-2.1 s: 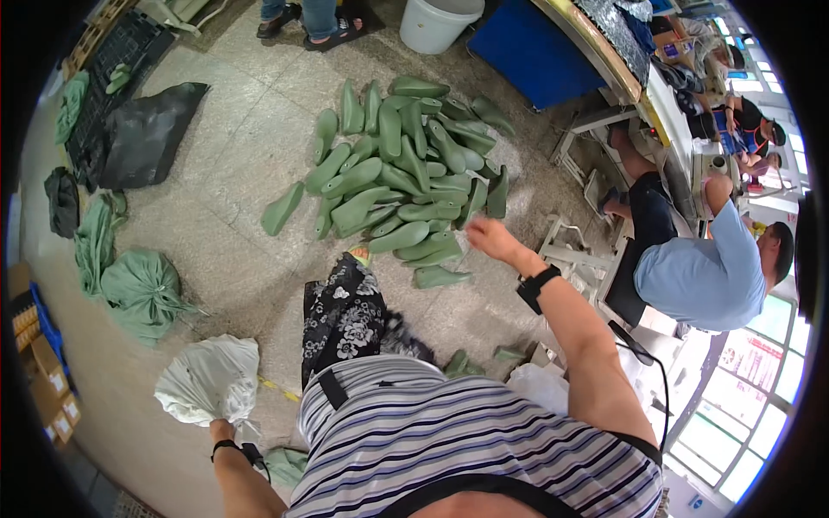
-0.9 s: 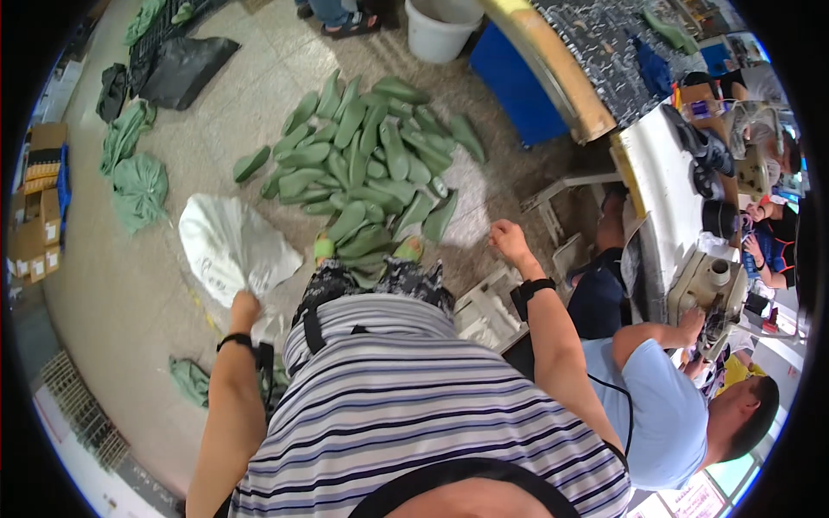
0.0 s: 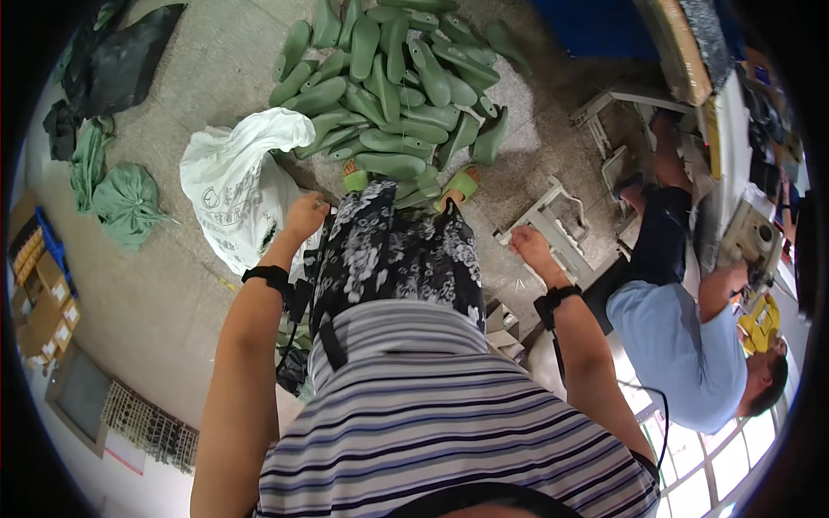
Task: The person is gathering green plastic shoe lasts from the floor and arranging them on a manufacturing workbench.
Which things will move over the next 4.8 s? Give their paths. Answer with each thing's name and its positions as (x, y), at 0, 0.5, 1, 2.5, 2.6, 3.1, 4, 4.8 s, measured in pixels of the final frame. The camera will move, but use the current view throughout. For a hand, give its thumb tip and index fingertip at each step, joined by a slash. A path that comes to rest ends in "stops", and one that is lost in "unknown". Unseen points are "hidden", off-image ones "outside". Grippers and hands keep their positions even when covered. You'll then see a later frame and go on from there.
white woven sack: (242, 192) (239, 162) stops
green plastic shoe last: (490, 139) (490, 139) (490, 144) (717, 61) hidden hidden hidden hidden
green plastic shoe last: (459, 140) (459, 140) (461, 141) (423, 144) (460, 135) (661, 89) (707, 22) hidden
left hand: (331, 206)/(326, 199) (451, 171)/(444, 161) (446, 160)/(437, 152) (396, 192)/(393, 168) (439, 182)/(426, 159) (660, 96)/(630, 73) unknown
right hand: (516, 235)/(514, 235) (497, 161)/(503, 161) (482, 141)/(490, 143) (705, 74)/(677, 41) (729, 37)/(707, 8) (701, 158)/(714, 106) (714, 14)/(717, 24) (624, 67)/(627, 53)

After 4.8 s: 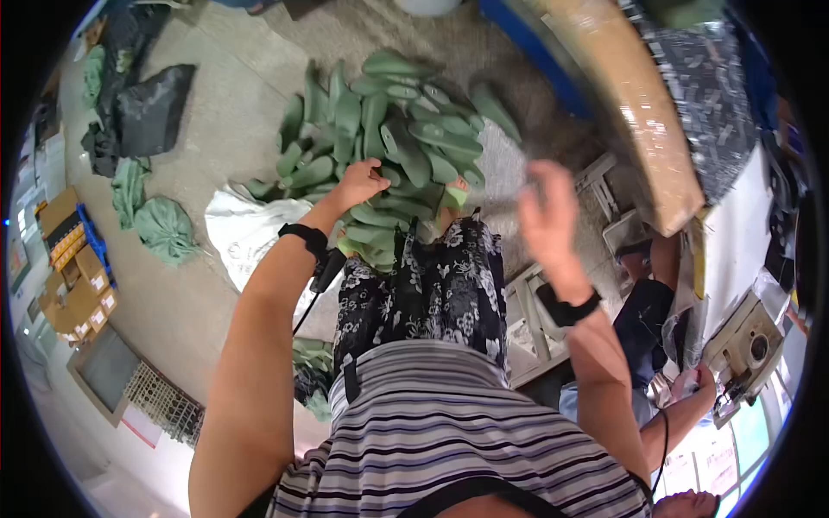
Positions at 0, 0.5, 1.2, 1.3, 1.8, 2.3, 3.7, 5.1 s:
green plastic shoe last: hidden hidden (378, 183) (366, 194) (479, 192) (721, 65) (705, 68) outside
green plastic shoe last: hidden (422, 131) (464, 214) (465, 227) (681, 266) (753, 137) (758, 127) hidden
left hand: (387, 183)/(379, 165) (386, 155)/(395, 144) (355, 210)/(348, 199) (343, 229)/(334, 214) (459, 237)/(443, 188) (706, 80)/(698, 52) unknown
right hand: (531, 185)/(540, 161) (446, 149)/(447, 128) (464, 222)/(472, 212) (469, 241)/(470, 229) (705, 247)/(656, 208) (726, 104)/(745, 113) (730, 126)/(746, 118) (713, 18)/(718, 18)

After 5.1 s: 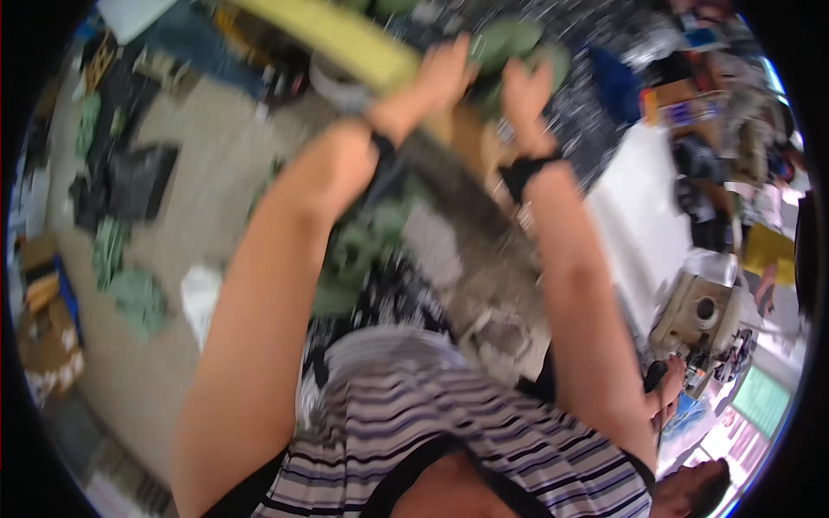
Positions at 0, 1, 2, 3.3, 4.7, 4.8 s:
green plastic shoe last: (499, 45) hidden hidden (462, 15) stops
green plastic shoe last: (541, 71) hidden hidden (501, 37) stops
green plastic shoe last: hidden hidden (300, 251) (259, 285) (328, 144) (333, 133)
green plastic shoe last: hidden hidden (336, 235) (421, 280) (527, 109) (529, 93)
left hand: (474, 67)/(466, 38) (323, 323)/(321, 311) (293, 259)/(295, 255) (237, 317)/(251, 306) (259, 150)/(296, 154) (264, 132)/(304, 143)
right hand: (515, 59)/(528, 55) (349, 278)/(357, 265) (339, 241)/(345, 235) (461, 309)/(458, 293) (565, 57)/(575, 54) (564, 61)/(571, 61)

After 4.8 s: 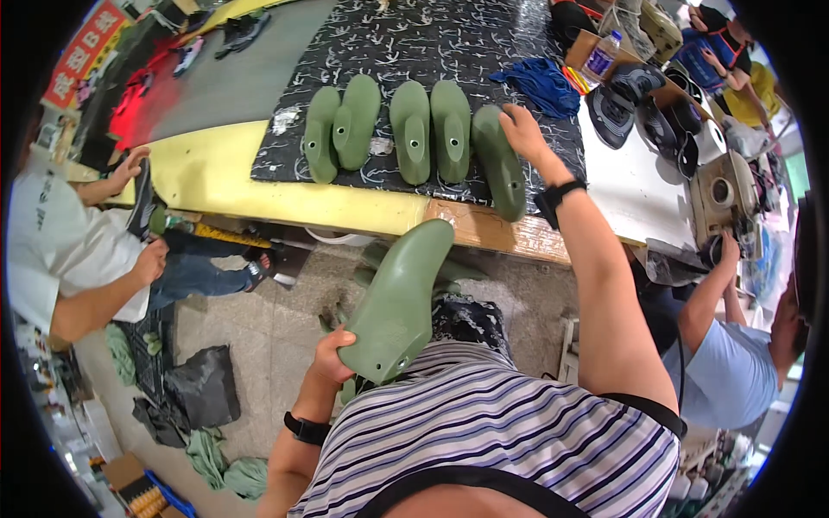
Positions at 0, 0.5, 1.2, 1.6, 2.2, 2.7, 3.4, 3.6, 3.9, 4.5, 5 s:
green plastic shoe last: (396, 303) (549, 226) (555, 184) (539, 169) stops
green plastic shoe last: hidden hidden hidden hidden hidden (432, 288) (381, 361) (348, 365) (296, 333) (297, 268) (317, 211)
green plastic shoe last: (459, 270) (459, 270) (459, 270) (459, 270) (459, 270) (454, 262) (421, 331) (418, 333) (407, 298) (509, 109) (526, 119)
left hand: (346, 334)/(376, 320) (519, 232)/(541, 245) (413, 327)/(409, 329) (388, 334)/(387, 336) (405, 292)/(405, 287) (422, 295)/(422, 292) (366, 377)/(354, 376) (332, 383)/(324, 379) (278, 351)/(278, 342) (267, 299)/(275, 290) (273, 242)/(284, 234)
right hand: (505, 116)/(508, 108) (604, 202)/(590, 191) (552, 158)/(555, 139) (525, 279)/(524, 265) (471, 270)/(483, 285) (469, 249)/(464, 253) (417, 312)/(417, 325) (419, 318)/(419, 328) (426, 279)/(429, 270) (495, 86)/(517, 91) (509, 106)/(537, 87)

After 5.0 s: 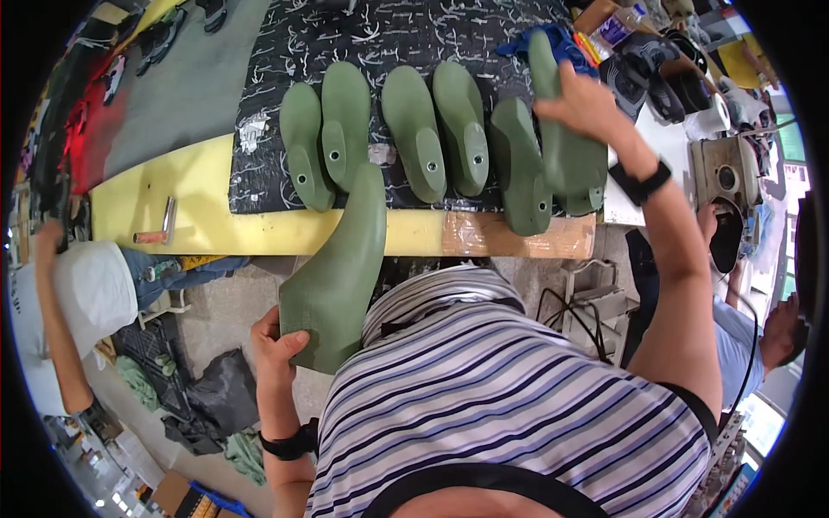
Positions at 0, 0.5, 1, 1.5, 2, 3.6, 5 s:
green plastic shoe last: (304, 145) (304, 145) (304, 145) (304, 145) (294, 124) (230, 172) (231, 178)
green plastic shoe last: (345, 124) (345, 124) (345, 124) (345, 124) (341, 118) (285, 123) outside
green plastic shoe last: (413, 133) (413, 133) (413, 133) (413, 133) (413, 133) (413, 133) (294, 132)
green plastic shoe last: (461, 127) (461, 127) (461, 127) (461, 127) (461, 127) (461, 127) (414, 160)
green plastic shoe last: (337, 275) (383, 256) (603, 149) (612, 175) (586, 147) hidden (581, 165)
green plastic shoe last: (563, 129) (550, 160) (544, 161) (533, 163) stops
left hand: (304, 334)/(304, 303) (336, 278)/(341, 245) (552, 213)/(533, 184) (330, 192)/(317, 180) (344, 148)/(313, 152) (272, 224)/(238, 212) (319, 176)/(313, 155)
right hand: (540, 108)/(568, 80) (538, 146)/(560, 136) (604, 141)/(573, 130) (628, 159)/(603, 158) (601, 143)/(579, 147) (332, 92)/(349, 80) (429, 97)/(444, 102)

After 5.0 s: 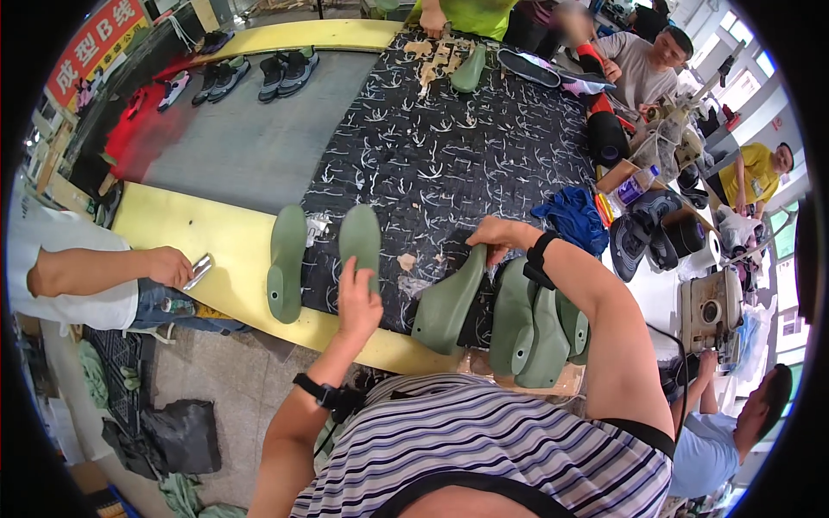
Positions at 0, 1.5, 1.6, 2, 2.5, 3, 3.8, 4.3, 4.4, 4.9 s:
green plastic shoe last: (359, 249) (325, 254) (326, 255) (324, 267) stops
green plastic shoe last: (451, 300) hidden hidden hidden (472, 71) stops
green plastic shoe last: (513, 317) (513, 317) (513, 317) (513, 317) (477, 286) (384, 267) (362, 274) stops
green plastic shoe last: (544, 339) (544, 339) (544, 339) (543, 329) (502, 327) (513, 319) (459, 315) (478, 318) (488, 295) (511, 100)
left hand: (369, 293)/(370, 274) (337, 293)/(328, 262) (339, 296)/(329, 265) (482, 348)/(484, 314) (473, 326)/(484, 302) (384, 312)/(389, 288) (425, 329)/(428, 300) (436, 299)/(425, 268) (434, 295)/(422, 269) (428, 301)/(420, 283)
right hand: (472, 247)/(482, 252) (555, 302)/(561, 298) (556, 319)/(566, 311) (535, 355)/(562, 334) (496, 328)/(503, 297) (492, 330)/(519, 296) (473, 313)/(478, 284) (490, 345)/(484, 339) (494, 328)/(487, 323) (449, 168)/(446, 170)

